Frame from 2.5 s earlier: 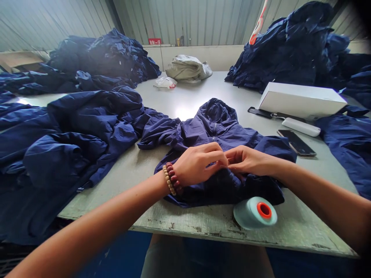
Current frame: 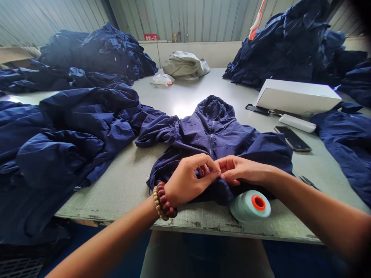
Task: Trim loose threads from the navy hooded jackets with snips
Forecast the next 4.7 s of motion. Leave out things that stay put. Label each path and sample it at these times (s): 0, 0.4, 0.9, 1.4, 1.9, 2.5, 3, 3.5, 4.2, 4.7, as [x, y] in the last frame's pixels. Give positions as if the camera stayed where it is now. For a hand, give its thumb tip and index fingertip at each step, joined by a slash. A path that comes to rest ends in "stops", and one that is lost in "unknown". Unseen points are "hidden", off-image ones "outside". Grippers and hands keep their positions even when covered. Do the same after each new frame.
navy hooded jacket: [216, 145] [216, 146] [216, 146] [215, 145] [214, 148] [215, 150] [209, 151] [210, 154] [212, 149] [214, 150]
light blue thread spool: [250, 206] [250, 206] [250, 206] [250, 206] [249, 208] [265, 188] [221, 152] [226, 133] [246, 159] [246, 161]
left hand: [221, 173]/[219, 176] [214, 173]/[214, 175] [223, 190]/[216, 179] [212, 194]/[214, 183] [207, 172]/[203, 167] [208, 183]/[211, 177] [220, 194]/[224, 186] [213, 185]/[212, 179] stops
right hand: [220, 182]/[221, 179] [216, 175]/[218, 174] [216, 175]/[217, 175] [214, 176]/[216, 176] [249, 217]/[237, 198] [257, 188]/[255, 174] [214, 140]/[220, 134] [228, 109]/[227, 115] [239, 156]/[237, 148] [243, 186]/[235, 179]

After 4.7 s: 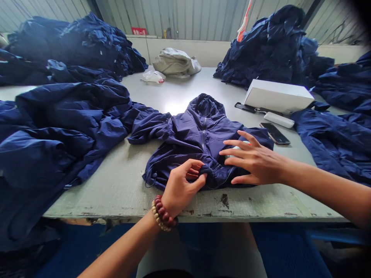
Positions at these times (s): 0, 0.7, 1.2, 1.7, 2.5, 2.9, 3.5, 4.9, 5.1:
light blue thread spool: [235, 158] [236, 174] stops
left hand: [207, 174]/[205, 168] [205, 172]/[204, 167] [216, 181]/[220, 176] [229, 172]/[212, 153] [211, 171]/[224, 162] [219, 160]/[217, 163] [204, 155]/[207, 155] [225, 167]/[221, 168] [225, 162]/[222, 159]
right hand: [232, 175]/[225, 169] [228, 160]/[232, 166] [211, 150]/[217, 156] [208, 161]/[212, 166] [214, 171]/[212, 172] [213, 177]/[212, 179] [222, 167]/[222, 169] [223, 162]/[227, 168] [225, 165]/[225, 170]

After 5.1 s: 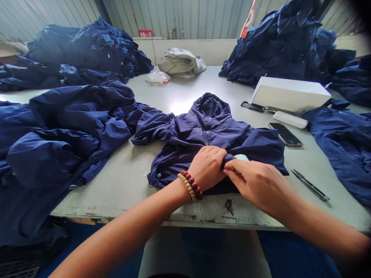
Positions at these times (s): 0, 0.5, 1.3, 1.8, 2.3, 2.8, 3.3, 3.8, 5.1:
left hand: [230, 166]/[227, 162] [223, 165]/[226, 158] [230, 187]/[222, 171] [238, 180]/[228, 162] [226, 163]/[219, 162] [222, 160]/[221, 156] [222, 167]/[219, 161] [221, 168]/[221, 157] [217, 164]/[221, 145]
right hand: [230, 170]/[230, 174] [233, 166]/[232, 169] [228, 164]/[234, 172] [220, 160]/[233, 169] [224, 157]/[219, 155] [224, 168]/[222, 163] [227, 165]/[226, 168] [227, 154]/[226, 159] [221, 168]/[220, 170]

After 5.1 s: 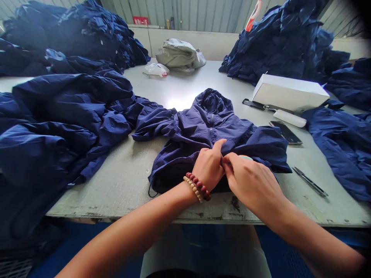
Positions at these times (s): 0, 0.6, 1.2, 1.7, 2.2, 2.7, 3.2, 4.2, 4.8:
left hand: [223, 161]/[227, 142] [231, 163]/[230, 153] [230, 185]/[230, 176] [227, 169]/[222, 170] [227, 153]/[223, 149] [232, 161]/[230, 155] [227, 156]/[227, 156] [233, 165]/[229, 166] [228, 163]/[225, 163]
right hand: [229, 165]/[227, 167] [235, 162]/[236, 167] [231, 162]/[229, 165] [227, 163]/[216, 147] [233, 161]/[226, 151] [236, 157]/[238, 152] [235, 164]/[233, 159] [238, 166]/[235, 167] [240, 164]/[237, 167]

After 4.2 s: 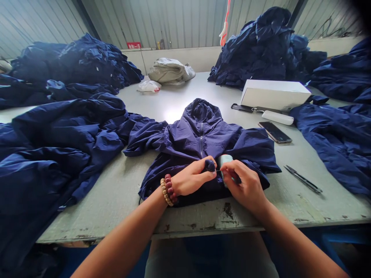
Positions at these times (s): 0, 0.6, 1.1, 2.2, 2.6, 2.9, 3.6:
black thread snips: [303, 179] [303, 179] [303, 179] [297, 180] [306, 188] [238, 205] [245, 194]
left hand: [219, 173]/[216, 174] [214, 171]/[211, 171] [217, 169]/[212, 170] [215, 168]/[214, 175] [209, 171]/[209, 178] [210, 173]/[210, 180] [214, 179]/[213, 180]
right hand: [226, 172]/[222, 174] [227, 170]/[224, 173] [229, 170]/[226, 171] [296, 181]/[304, 183] [300, 191]/[305, 189] [236, 189]/[228, 198] [237, 178]/[234, 186]

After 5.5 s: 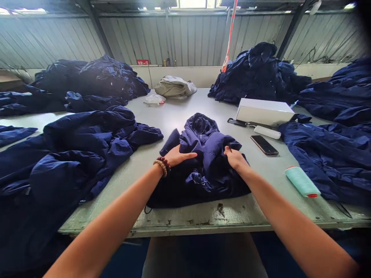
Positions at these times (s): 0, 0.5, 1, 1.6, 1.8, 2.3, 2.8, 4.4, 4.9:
navy hooded jacket: [202, 162] [208, 168] [319, 227] hidden outside outside hidden hidden hidden
black thread snips: hidden [231, 160] outside hidden hidden hidden hidden [209, 149] [205, 153]
left hand: [196, 155]/[191, 146] [205, 167]/[210, 157] [315, 246]/[324, 246] unknown
right hand: [224, 146]/[225, 156] [215, 164]/[219, 157] outside unknown

